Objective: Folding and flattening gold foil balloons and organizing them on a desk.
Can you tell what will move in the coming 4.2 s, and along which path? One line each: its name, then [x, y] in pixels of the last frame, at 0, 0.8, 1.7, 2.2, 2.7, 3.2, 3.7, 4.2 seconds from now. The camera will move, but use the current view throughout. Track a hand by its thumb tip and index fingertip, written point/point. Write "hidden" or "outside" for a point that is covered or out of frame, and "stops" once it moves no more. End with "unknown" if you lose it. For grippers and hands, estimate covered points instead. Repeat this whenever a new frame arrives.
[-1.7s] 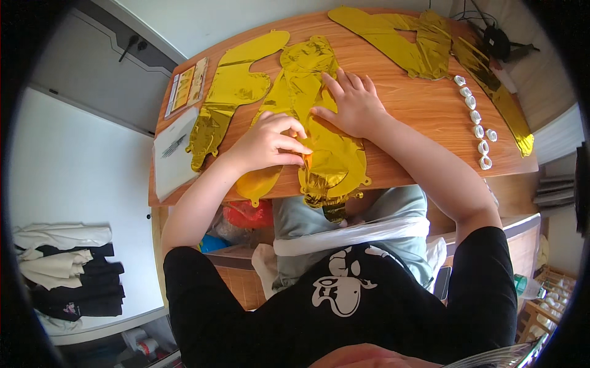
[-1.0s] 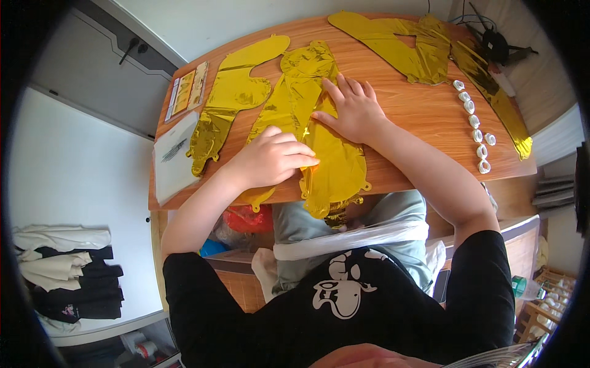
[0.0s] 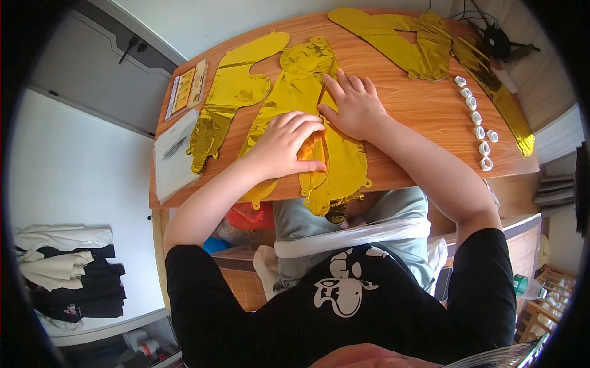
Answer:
left hand: [320, 167]/[320, 129] [321, 172]/[315, 98] [317, 170]/[313, 100] [316, 179]/[319, 106] [308, 195]/[326, 116] [229, 193]/[245, 157] [249, 193]/[263, 201] [324, 160]/[329, 148]

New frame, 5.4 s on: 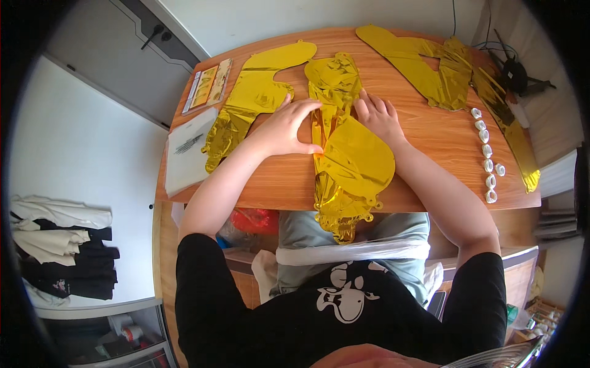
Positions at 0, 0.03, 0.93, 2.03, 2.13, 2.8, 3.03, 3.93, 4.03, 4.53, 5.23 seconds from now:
left hand: [316, 149]/[321, 104] [316, 150]/[322, 105] [319, 150]/[326, 107] [320, 145]/[329, 108] [320, 145]/[328, 107] [315, 136]/[321, 98] [314, 134]/[317, 91] [316, 140]/[316, 74] [316, 140]/[316, 74] [318, 136]/[319, 72] [354, 146]/[353, 111]
right hand: [353, 124]/[357, 98] [354, 124]/[358, 99] [364, 117]/[364, 105] [342, 178]/[321, 166] [342, 180]/[320, 167] [335, 188]/[318, 173] [333, 188]/[316, 174] [336, 191]/[318, 175] [335, 190]/[318, 176] [334, 189]/[318, 174] [346, 171]/[330, 163]

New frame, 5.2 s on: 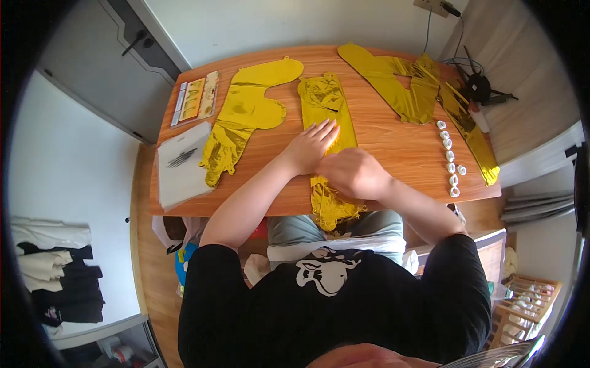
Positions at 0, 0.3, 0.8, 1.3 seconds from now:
right hand: [337, 180]/[324, 174] [360, 153]/[353, 141] [366, 174]/[364, 157] [362, 190]/[345, 179]

